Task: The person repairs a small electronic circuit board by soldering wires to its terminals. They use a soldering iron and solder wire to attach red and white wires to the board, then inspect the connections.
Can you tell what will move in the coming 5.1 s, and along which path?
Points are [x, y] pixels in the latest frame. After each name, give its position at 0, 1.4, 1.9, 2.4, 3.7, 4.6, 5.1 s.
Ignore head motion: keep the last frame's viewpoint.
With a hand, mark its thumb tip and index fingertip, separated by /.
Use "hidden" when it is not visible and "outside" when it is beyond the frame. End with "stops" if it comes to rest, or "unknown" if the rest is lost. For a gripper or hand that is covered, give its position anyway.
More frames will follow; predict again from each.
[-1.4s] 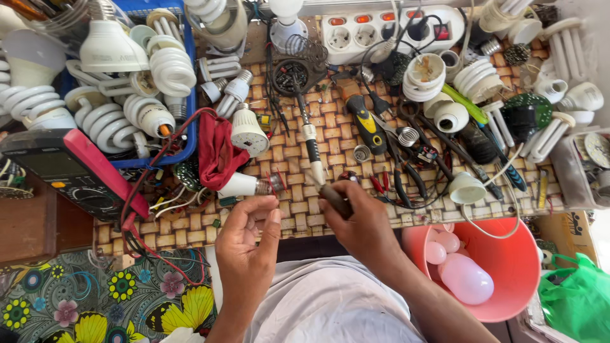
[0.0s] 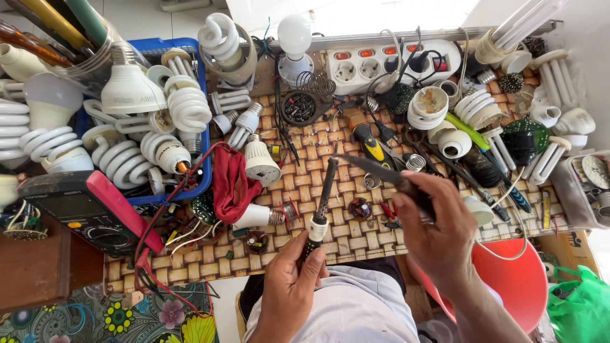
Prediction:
soldering iron: [318, 227] [321, 231] [316, 236] [314, 237] [304, 242] [294, 241] [282, 230]
wooden-handled knife: [396, 178] [382, 160] [372, 167] [364, 168] [369, 156] [353, 167] [331, 149]
left hand: [321, 250]/[329, 237] [309, 251]/[322, 233] [317, 255]/[331, 235] [306, 251]/[327, 247] [291, 249]/[321, 261] [286, 248]/[306, 263] [278, 242]/[300, 240]
right hand: [399, 198]/[411, 178] [385, 172]/[395, 157] [370, 182]/[378, 165] [365, 183]/[372, 164] [367, 171]/[376, 153] [351, 184]/[358, 167] [327, 159]/[336, 144]

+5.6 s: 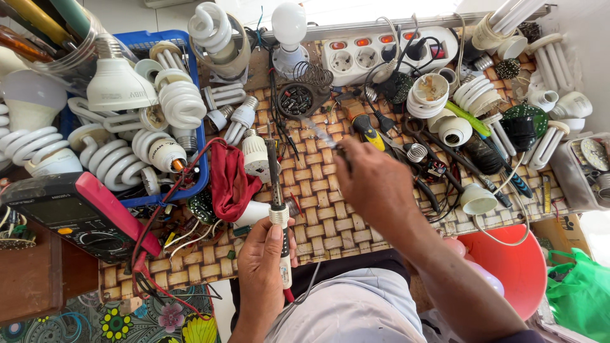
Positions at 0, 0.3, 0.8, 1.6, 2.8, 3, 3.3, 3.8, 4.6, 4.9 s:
soldering iron: [278, 215] [292, 207] [310, 185] [325, 160] stops
wooden-handled knife: [337, 149] [391, 135] [396, 142] stops
small circuit board with purple capacitor: [366, 199] [366, 199] [366, 199] [366, 199] [361, 202] [357, 223] [355, 225] [352, 225] [344, 218] [347, 221]
left hand: [277, 229]/[293, 223] [292, 220]/[306, 217] [319, 197]/[324, 190] [292, 193]/[296, 178] [318, 229]/[323, 215] [355, 242]/[345, 208] [355, 247]/[344, 217] [351, 248]/[339, 218] [338, 239]/[332, 210] [346, 244]/[331, 214]
right hand: [337, 159]/[342, 151] [388, 146]/[396, 128] [326, 236]/[332, 206] [324, 203]/[327, 191] [367, 214]/[371, 203] [372, 241]/[371, 222] [375, 247]/[376, 222] [378, 242]/[375, 227] [381, 230]/[373, 224] [366, 252]/[369, 224]

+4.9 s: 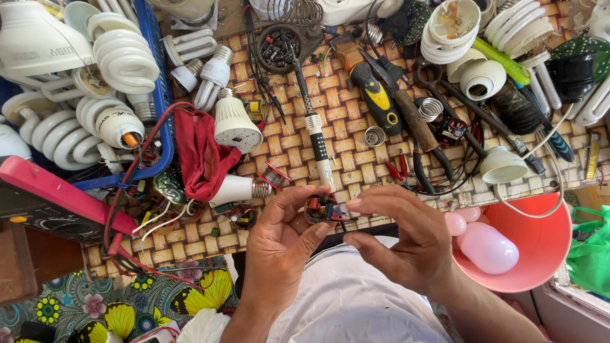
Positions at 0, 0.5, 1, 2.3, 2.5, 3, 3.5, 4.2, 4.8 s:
small circuit board with purple capacitor: [322, 208] [320, 208] [317, 209] [372, 187] [371, 186] [373, 187] [370, 188] [371, 179] [371, 170]
left hand: [328, 229]/[312, 193] [312, 222]/[306, 196] [308, 225]/[302, 194] [364, 204]/[357, 175] [361, 201]/[354, 171] [361, 199]/[358, 175] [352, 197]/[348, 179] [361, 193]/[351, 174] [361, 186]/[348, 167]
right hand: [350, 240]/[355, 207] [353, 227]/[352, 220] [343, 232]/[346, 226] [458, 171]/[463, 168] [478, 152]/[484, 150] [401, 206]/[402, 188] [393, 207]/[389, 190] [462, 149]/[485, 132] [453, 127]/[462, 123]

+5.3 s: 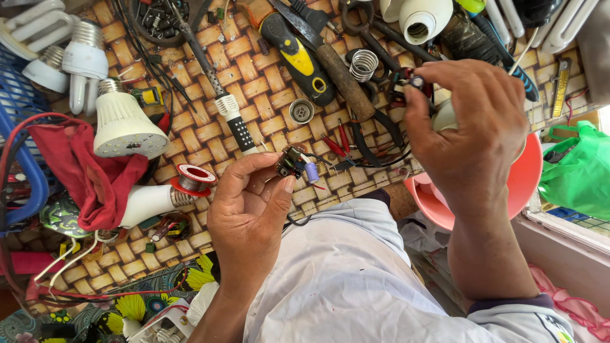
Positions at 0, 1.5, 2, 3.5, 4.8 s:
small circuit board with purple capacitor: [295, 163] hidden [304, 121] stops
round circuit board with red and white wires: [408, 86] [332, 157] [293, 213] [263, 235] [232, 241]
left hand: [289, 182]/[271, 162] [317, 151]/[308, 125] [275, 261]/[268, 200] [244, 259]/[258, 210] [217, 279]/[219, 229]
right hand: [415, 80]/[422, 77] [357, 153]/[358, 129] [322, 209]/[315, 180] [299, 210]/[295, 211] [255, 206]/[258, 198]

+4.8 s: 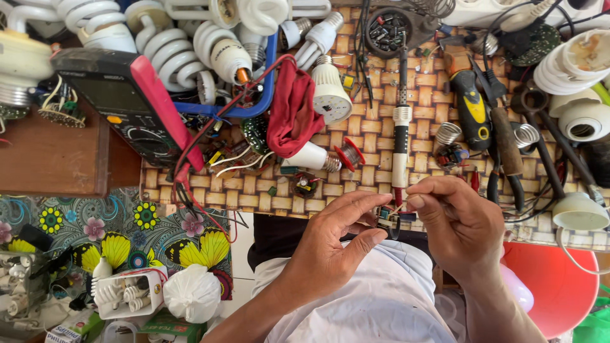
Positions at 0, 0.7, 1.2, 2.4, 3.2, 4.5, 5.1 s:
soldering iron: [402, 115] [402, 115] [402, 115] [402, 115] [402, 115] [432, 154] [468, 194]
round circuit board with red and white wires: [386, 213] [367, 211] [370, 221] [386, 206] [391, 212] [321, 181] [331, 197]
left hand: [384, 233]/[390, 198] [360, 229]/[365, 200] [361, 235]/[371, 206] [389, 227]/[376, 193] [367, 208]/[366, 205] [332, 191]/[336, 185] [337, 163]/[338, 176]
right hand: [417, 196]/[417, 193] [396, 216]/[401, 206] [416, 218]/[418, 221] [377, 235]/[412, 203] [420, 220]/[403, 198] [431, 188]/[447, 156] [470, 212]/[490, 189]

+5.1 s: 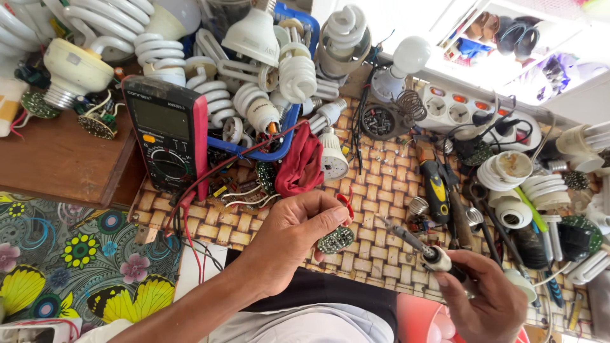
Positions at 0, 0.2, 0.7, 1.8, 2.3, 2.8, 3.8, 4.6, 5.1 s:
soldering iron: [437, 258] [439, 272] [436, 284] [416, 281] [418, 281] [419, 281] [416, 288] [414, 285] [413, 278]
round circuit board with red and white wires: [335, 239] [330, 246] [330, 257] [318, 257] [317, 260] [315, 262] [308, 272] [306, 270] [312, 268]
left hand: [344, 211]/[343, 222] [345, 218]/[338, 230] [343, 233]/[343, 242] [332, 233]/[330, 243] [332, 236]/[331, 246] [331, 235]/[325, 247] [328, 246]/[318, 260] [324, 244]/[319, 258] [326, 248]/[320, 252]
right hand: [439, 273]/[454, 256] [441, 287]/[457, 267] [439, 300]/[457, 276] [422, 296]/[437, 273] [424, 295]/[437, 272] [421, 295]/[438, 272] [420, 309]/[433, 279] [411, 307]/[432, 277] [417, 297]/[429, 274]

